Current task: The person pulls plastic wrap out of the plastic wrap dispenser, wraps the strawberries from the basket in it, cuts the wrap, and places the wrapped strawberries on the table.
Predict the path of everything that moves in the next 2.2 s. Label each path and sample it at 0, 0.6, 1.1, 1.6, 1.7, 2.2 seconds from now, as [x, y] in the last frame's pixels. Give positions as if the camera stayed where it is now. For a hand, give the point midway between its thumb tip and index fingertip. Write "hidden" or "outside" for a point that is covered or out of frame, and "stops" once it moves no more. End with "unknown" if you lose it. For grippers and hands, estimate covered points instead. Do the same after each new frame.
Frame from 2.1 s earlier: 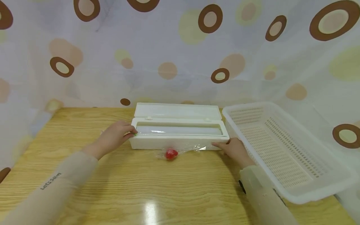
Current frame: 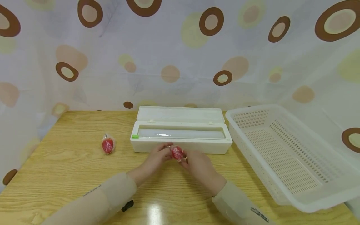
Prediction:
left hand: [178, 146] [184, 148] [185, 148] [183, 145] [182, 145] unknown
right hand: [186, 159] [187, 161] [190, 146] [186, 147] [185, 147] unknown

